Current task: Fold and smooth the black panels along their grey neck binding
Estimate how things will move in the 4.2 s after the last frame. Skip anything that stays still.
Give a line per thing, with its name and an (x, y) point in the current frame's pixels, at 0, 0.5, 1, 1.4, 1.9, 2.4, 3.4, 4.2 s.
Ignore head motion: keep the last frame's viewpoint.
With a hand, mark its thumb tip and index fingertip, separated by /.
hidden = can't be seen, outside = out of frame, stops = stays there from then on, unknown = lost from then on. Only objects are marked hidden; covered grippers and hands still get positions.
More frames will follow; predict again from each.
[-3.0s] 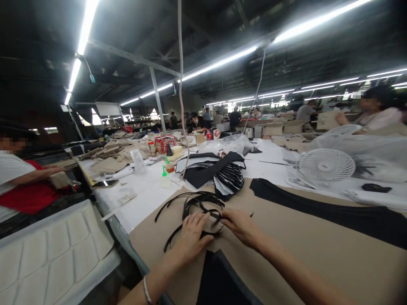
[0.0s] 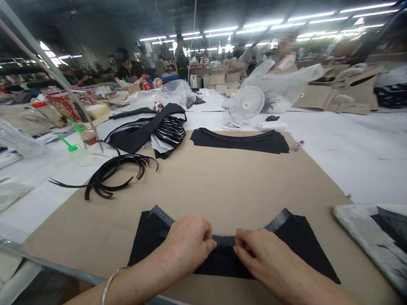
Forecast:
thin black strip: (225, 250) (224, 245) (223, 245) (223, 245) (223, 246) (222, 245) (234, 246) (239, 247)
left hand: (212, 241)/(209, 248) (210, 237)/(208, 244) (210, 237)/(207, 245) (211, 236)/(208, 245) (210, 237)/(207, 244) (211, 239)/(206, 239) (219, 258)/(235, 247) (223, 254)/(237, 248)
right hand: (240, 243)/(242, 258) (238, 240)/(240, 253) (237, 241)/(239, 252) (236, 240)/(239, 253) (236, 241)/(238, 252) (237, 243)/(238, 242) (273, 242)/(275, 244) (272, 238)/(276, 240)

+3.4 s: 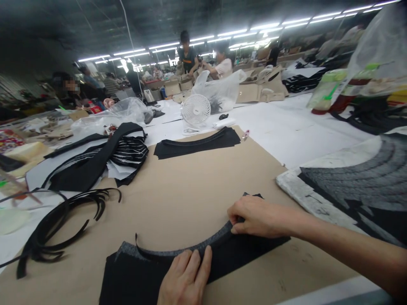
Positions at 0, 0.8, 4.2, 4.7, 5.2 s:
thin black strip: (207, 248) (211, 247) (191, 255) (174, 263) (171, 263)
left hand: (195, 268)/(209, 248) (197, 263)/(211, 249) (187, 268)/(201, 255) (147, 261)/(147, 265) (138, 262)/(135, 275)

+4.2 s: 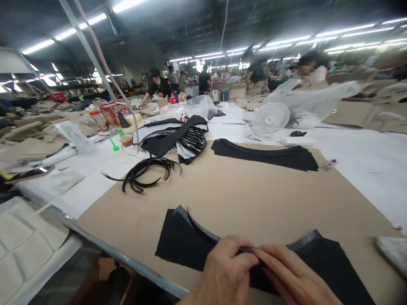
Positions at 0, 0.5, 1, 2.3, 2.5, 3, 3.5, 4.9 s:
thin black strip: (249, 251) (224, 247) (220, 245) (218, 246) (221, 247) (231, 252) (236, 253) (231, 261)
left hand: (244, 258)/(260, 258) (201, 230)/(201, 233) (194, 227)/(191, 234) (192, 233)/(190, 240) (193, 237)/(195, 243) (214, 244)/(210, 242) (217, 246)/(214, 246) (194, 237)/(192, 240)

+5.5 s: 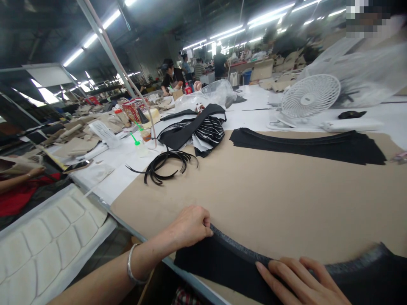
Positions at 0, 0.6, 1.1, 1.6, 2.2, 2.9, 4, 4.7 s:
black fabric panel with grey neck binding: (267, 286) (267, 286) (267, 286) (267, 286) (267, 286) (267, 286) (192, 253) (192, 253)
thin black strip: (254, 264) (248, 258) (211, 234) (209, 232) (207, 232) hidden hidden hidden
left hand: (210, 234)/(207, 234) (209, 233)/(204, 220) (198, 220)/(196, 222) (195, 219)/(196, 221) (191, 215)/(197, 220) (187, 232)/(199, 221) (187, 225)/(191, 219) (186, 228)/(196, 221)

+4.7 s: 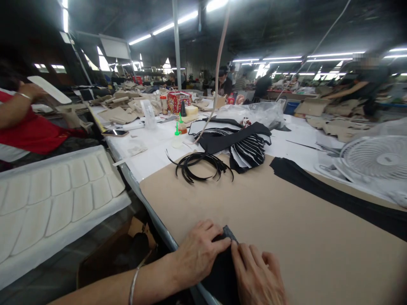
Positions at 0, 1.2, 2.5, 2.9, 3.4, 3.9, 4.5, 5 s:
black fabric panel with grey neck binding: (226, 278) outside outside outside outside outside outside outside
left hand: (221, 246)/(233, 242) (231, 228)/(241, 231) (224, 238)/(239, 238) (224, 240)/(239, 237) (223, 239)/(238, 239) (219, 240)/(236, 237) (218, 241)/(235, 241) (238, 249)/(255, 253)
right hand: (242, 261)/(230, 245) (246, 246)/(240, 240) (246, 253)/(236, 239) (247, 255)/(236, 238) (245, 258)/(232, 230) (244, 255)/(230, 228) (249, 253)/(240, 232) (256, 263)/(254, 256)

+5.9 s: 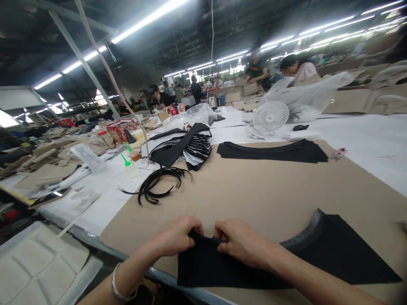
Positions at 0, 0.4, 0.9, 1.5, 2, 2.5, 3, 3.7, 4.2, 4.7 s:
black fabric panel with grey neck binding: (261, 271) (259, 270) (264, 267) (268, 266) (267, 266) (269, 267) (269, 265) (271, 269) (274, 271) (275, 272)
left hand: (188, 244)/(201, 239) (207, 243)/(214, 237) (214, 235)/(221, 239) (217, 238)/(225, 238) (215, 236)/(223, 239) (216, 238)/(222, 240) (218, 237)/(225, 236) (210, 227)/(218, 228) (216, 242)/(225, 246) (207, 221)/(208, 221)
right hand: (225, 250)/(218, 244) (229, 246)/(219, 241) (228, 244)/(215, 229) (225, 242)/(215, 230) (226, 242)/(214, 231) (226, 242)/(215, 229) (226, 242)/(215, 229) (230, 249)/(217, 234) (230, 250)/(218, 238) (232, 252)/(218, 237)

